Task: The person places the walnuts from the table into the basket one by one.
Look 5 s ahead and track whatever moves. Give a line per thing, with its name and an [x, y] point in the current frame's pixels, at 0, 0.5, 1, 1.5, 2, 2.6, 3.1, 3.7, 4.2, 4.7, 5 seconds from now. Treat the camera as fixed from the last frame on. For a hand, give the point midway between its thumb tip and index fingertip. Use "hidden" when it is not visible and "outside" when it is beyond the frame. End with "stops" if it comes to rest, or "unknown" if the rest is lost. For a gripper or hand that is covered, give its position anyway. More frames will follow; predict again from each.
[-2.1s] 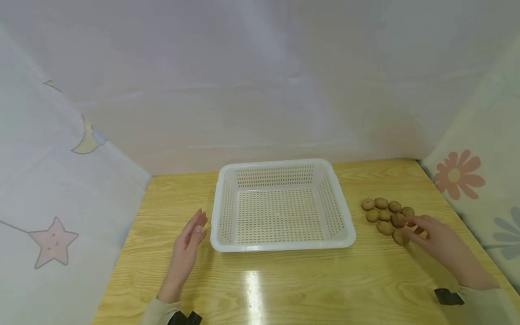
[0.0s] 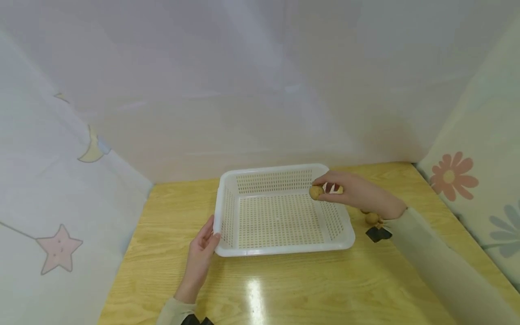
brown walnut: [316, 191] [277, 183] [252, 196] [247, 202] [251, 204] stops
right hand: [322, 194] [282, 186] [255, 197] [251, 203] [259, 194] [294, 184] [331, 188] [383, 198] [410, 207] [414, 215] [415, 215]

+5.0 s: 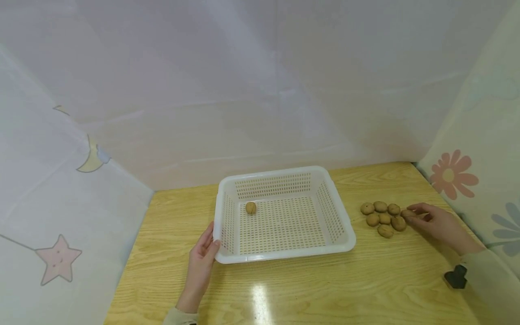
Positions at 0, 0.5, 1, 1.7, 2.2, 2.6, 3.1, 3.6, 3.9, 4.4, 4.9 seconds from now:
brown walnut: [407, 215] [407, 213] [395, 209] [356, 194] [319, 187] [291, 186] [269, 191] [263, 203] [263, 205] stops
right hand: [416, 215] [416, 213] [402, 209] [363, 195] [324, 189] [296, 188] [273, 194] [267, 205] [267, 208] [271, 202] [292, 196]

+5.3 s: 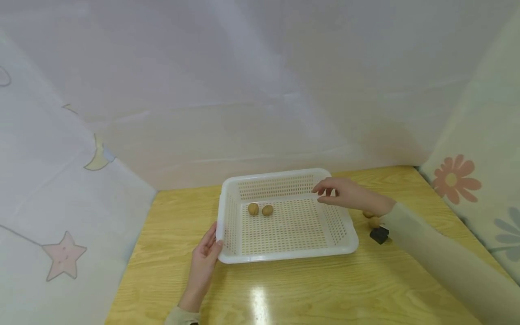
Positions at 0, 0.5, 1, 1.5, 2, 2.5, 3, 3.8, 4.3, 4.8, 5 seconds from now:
brown walnut: [401, 226] [401, 226] [401, 226] [401, 226] [401, 226] [402, 227] [402, 228] [382, 214] [354, 196] [313, 188] [299, 187]
right hand: [321, 199] [356, 201] [384, 208] [403, 221] [407, 227] [409, 228] [408, 228] [387, 215] [360, 198] [317, 192] [302, 191]

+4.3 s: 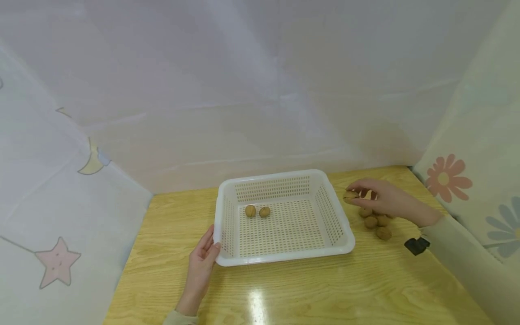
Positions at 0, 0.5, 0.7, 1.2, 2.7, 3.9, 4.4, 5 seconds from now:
brown walnut: [350, 196] [310, 189] [296, 188] [277, 196] [275, 207] stops
right hand: [356, 197] [314, 193] [299, 192] [280, 199] [293, 196] [366, 203] [392, 207] [400, 213]

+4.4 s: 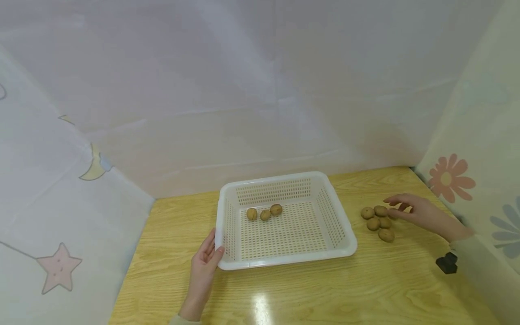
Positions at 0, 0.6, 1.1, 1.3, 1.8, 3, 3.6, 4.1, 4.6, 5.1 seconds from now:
brown walnut: [393, 214] [394, 213] [394, 212] [394, 211] [385, 207] [328, 190] [293, 189] [283, 195] [284, 206] [285, 208]
right hand: [394, 209] [403, 214] [400, 214] [400, 212] [390, 208] [333, 193] [299, 193] [287, 198] [290, 207] [291, 207]

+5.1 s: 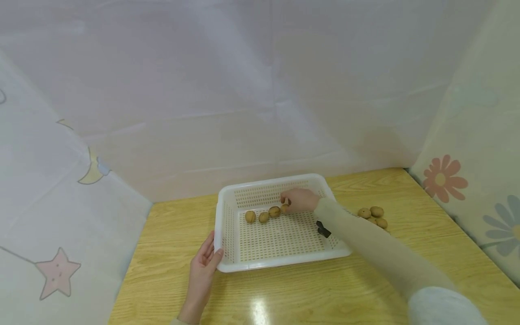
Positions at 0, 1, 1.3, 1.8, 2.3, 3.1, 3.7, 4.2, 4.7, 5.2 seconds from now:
brown walnut: [377, 211] [377, 211] [377, 211] [377, 211] [377, 212] [377, 212] [372, 207] [358, 203] [334, 197] [304, 195]
right hand: [289, 209] [331, 194] [354, 199] [379, 207] [383, 211] [381, 210] [376, 208] [363, 205] [339, 200] [308, 198]

